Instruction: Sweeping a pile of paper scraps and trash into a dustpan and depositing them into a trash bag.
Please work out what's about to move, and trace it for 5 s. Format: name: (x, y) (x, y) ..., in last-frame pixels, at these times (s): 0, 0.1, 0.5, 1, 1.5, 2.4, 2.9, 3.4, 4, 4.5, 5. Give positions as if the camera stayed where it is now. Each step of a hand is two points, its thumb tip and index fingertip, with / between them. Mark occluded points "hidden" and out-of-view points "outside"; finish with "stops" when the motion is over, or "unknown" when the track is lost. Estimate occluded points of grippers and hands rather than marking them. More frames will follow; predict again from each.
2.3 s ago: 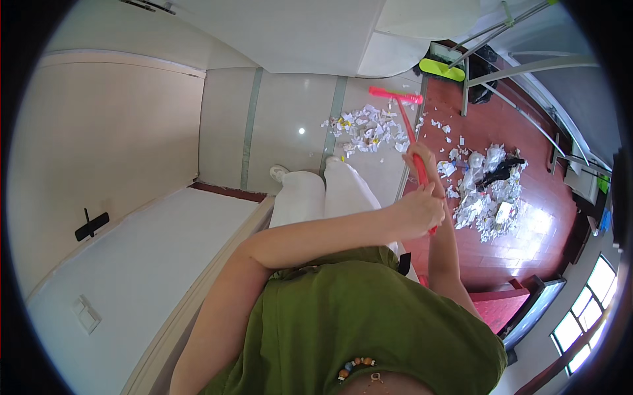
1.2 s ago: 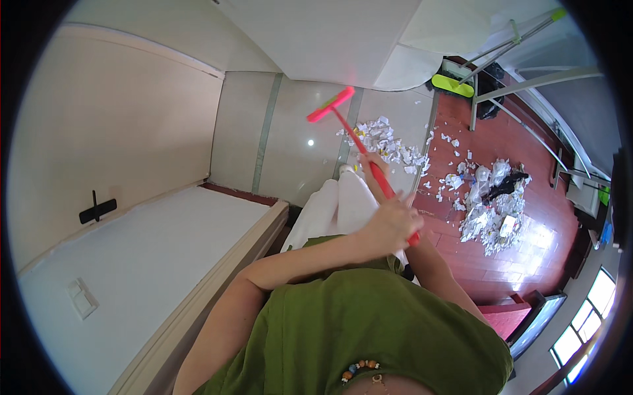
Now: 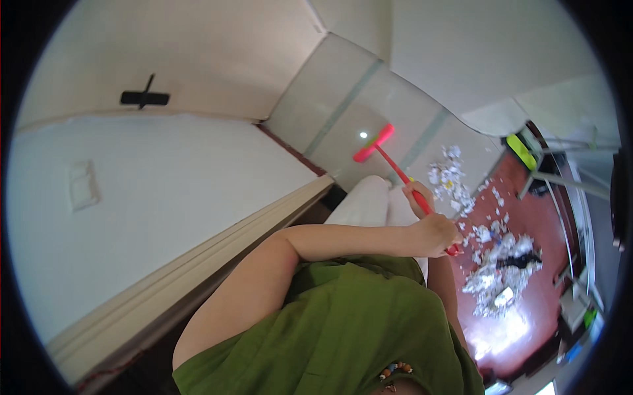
red broom: (401, 174) (404, 176) (466, 231) (483, 192) (502, 205) (530, 223) (528, 237) (526, 264) (542, 272) (504, 268) (505, 286)
small pile of white paper scraps: (452, 183) (452, 183) (449, 184) (482, 190) (504, 194) (524, 227) (527, 235) (516, 245) (520, 252) (494, 254) (494, 254)
left hand: (446, 253)/(444, 244) (449, 254)/(448, 246) (476, 275)/(476, 266) (488, 293)/(489, 283) (525, 279)/(522, 270) (530, 284)/(529, 278) (519, 312)/(519, 307) (525, 320)/(524, 308) (534, 330)/(539, 314) (527, 278)/(529, 274) (526, 303)/(525, 297)
right hand: (405, 188)/(409, 190) (410, 195)/(414, 194) (450, 219)/(456, 216) (468, 201)/(473, 201) (482, 237)/(485, 237) (512, 224)/(511, 228) (512, 239)/(510, 243) (509, 261)/(508, 264) (516, 269)/(516, 275) (489, 242)/(482, 243) (502, 260)/(498, 262)

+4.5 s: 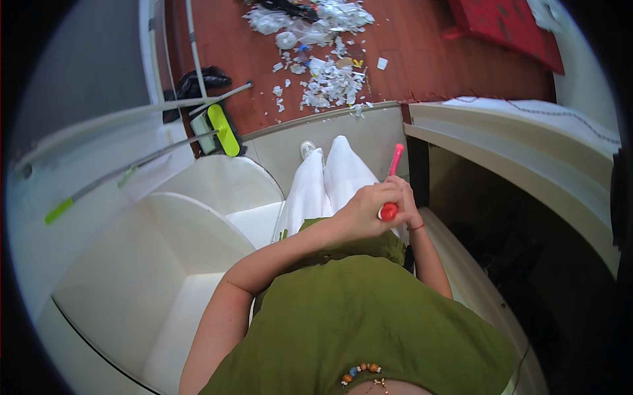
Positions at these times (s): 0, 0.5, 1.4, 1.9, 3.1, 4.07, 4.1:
red broom: (394, 170) (394, 114) (387, 128) (385, 159) (313, 122) (322, 117) (323, 117)
small pile of white paper scraps: (332, 84) (332, 84) (332, 84) (332, 84) (323, 67) (330, 71) (331, 71)
left hand: (406, 216)/(397, 209) (410, 121)/(402, 127) (413, 157)/(400, 159) (387, 188)/(378, 192) (300, 166)/(270, 167) (348, 143)/(345, 164) (349, 147)/(345, 169)
right hand: (382, 188)/(386, 186) (359, 112)/(365, 112) (361, 118)/(364, 122) (362, 154)/(366, 159) (293, 122)/(306, 126) (311, 125)/(312, 122) (311, 121)/(312, 118)

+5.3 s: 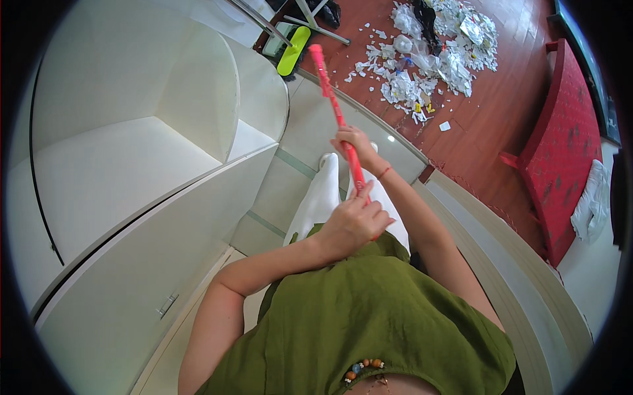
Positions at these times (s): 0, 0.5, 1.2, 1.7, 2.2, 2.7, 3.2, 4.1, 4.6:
red broom: (341, 122) (300, 134) (339, 154) (335, 162) (322, 162) (304, 156) (356, 168) (404, 154) (398, 152)
left hand: (390, 220)/(373, 219) (353, 218)/(341, 222) (359, 260)/(340, 258) (340, 257)/(322, 254) (328, 247)/(314, 247) (324, 251)/(311, 251) (375, 256)/(363, 256) (400, 253)/(390, 254) (404, 227)/(390, 231)
right hand: (335, 143)/(344, 145) (312, 159)/(314, 158) (345, 177)/(349, 175) (340, 184)/(342, 181) (328, 185)/(329, 181) (311, 176)/(313, 175) (357, 186)/(358, 185) (392, 169)/(393, 165) (388, 167)/(389, 165)

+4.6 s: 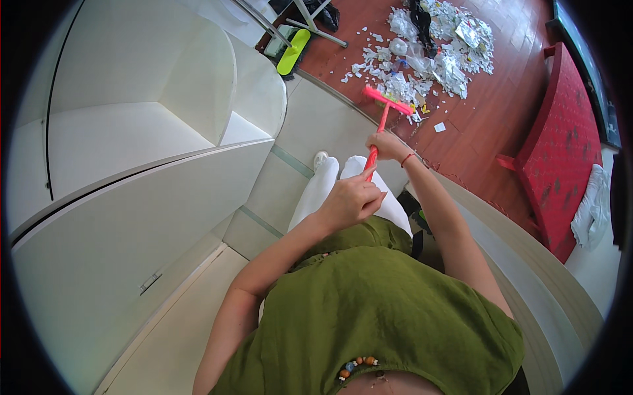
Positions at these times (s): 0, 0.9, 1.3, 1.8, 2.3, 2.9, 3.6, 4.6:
red broom: (380, 133) (353, 149) (334, 156) (298, 163) (308, 169) (316, 181) (339, 172) (392, 132)
left hand: (382, 198)/(367, 203) (348, 191)/(345, 197) (287, 181)/(297, 194) (239, 191)/(247, 211) (252, 187)/(259, 206) (307, 214)/(303, 220) (336, 201)/(330, 206) (400, 174)/(391, 179)
right hand: (375, 156)/(375, 153) (345, 163)/(347, 160) (329, 166)/(330, 166) (300, 175)/(299, 174) (311, 179)/(311, 179) (319, 191)/(320, 189) (339, 178)/(338, 175) (379, 145)/(380, 141)

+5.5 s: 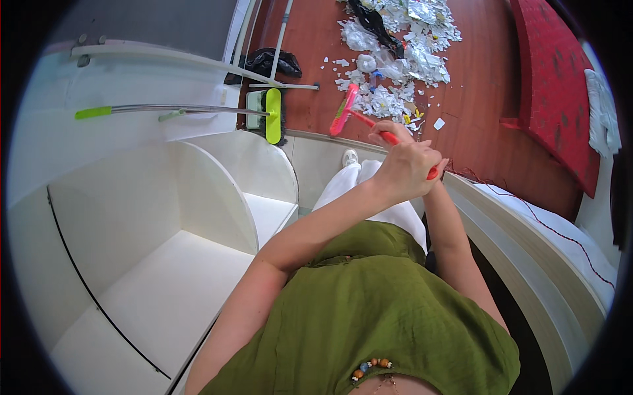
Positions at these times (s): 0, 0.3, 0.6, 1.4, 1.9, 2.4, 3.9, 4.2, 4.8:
red broom: (379, 129) (385, 110) (384, 121) (458, 85) (434, 117) (432, 24) (461, 88) (483, 40) (488, 79)
small pile of white paper scraps: (384, 103) (384, 89) (395, 64) (470, 38) (450, 45) (452, 17) (473, 25) (489, 34) (515, 42)
left hand: (441, 165)/(429, 168) (457, 173)/(447, 173) (453, 134)/(436, 137) (514, 119)/(487, 101) (439, 97)/(430, 91) (446, 7)/outside (475, 60)/(467, 59) (506, 36)/(500, 29) (508, 55)/(503, 53)
right hand: (373, 134)/(379, 131) (379, 130)/(384, 130) (378, 137)/(377, 133) (419, 109)/(430, 110) (409, 121)/(412, 129) (407, 31)/(409, 39) (435, 92)/(438, 96) (454, 39)/(458, 45) (457, 77)/(460, 82)

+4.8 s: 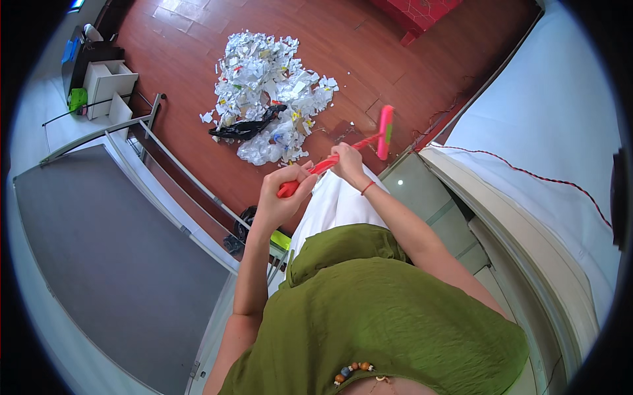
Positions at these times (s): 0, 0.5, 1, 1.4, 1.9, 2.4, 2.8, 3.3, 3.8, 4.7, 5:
red broom: (339, 156) (298, 128) (339, 94) (246, 52) (322, 12) outside (213, 8) (323, 76) (255, 56) (241, 72) (223, 57)
small pile of white paper scraps: (296, 122) (304, 100) (283, 70) (277, 104) (296, 110) (296, 110) (296, 110) (296, 110) (292, 116) (284, 119) (264, 114)
crumpled black plastic bag: (247, 127) (247, 127) (247, 127) (247, 127) (247, 127) (247, 127) (247, 127) (247, 127) (247, 127) (196, 129) (183, 128)
left hand: (310, 176)/(306, 184) (292, 185)/(282, 203) (309, 94)/(303, 109) (229, 48)/(222, 59) (293, 4)/(293, 10) outside outside (301, 0)/(312, 11) outside (211, 10)/(224, 13) outside
right hand: (328, 158)/(335, 160) (283, 131)/(294, 133) (332, 105)/(335, 104) (248, 77)/(252, 71) (327, 33)/(330, 32) (235, 19)/(240, 14) (253, 30)/(251, 23) (345, 80)/(337, 79) (272, 53)/(266, 53) (261, 66)/(253, 68) (248, 50)/(243, 48)

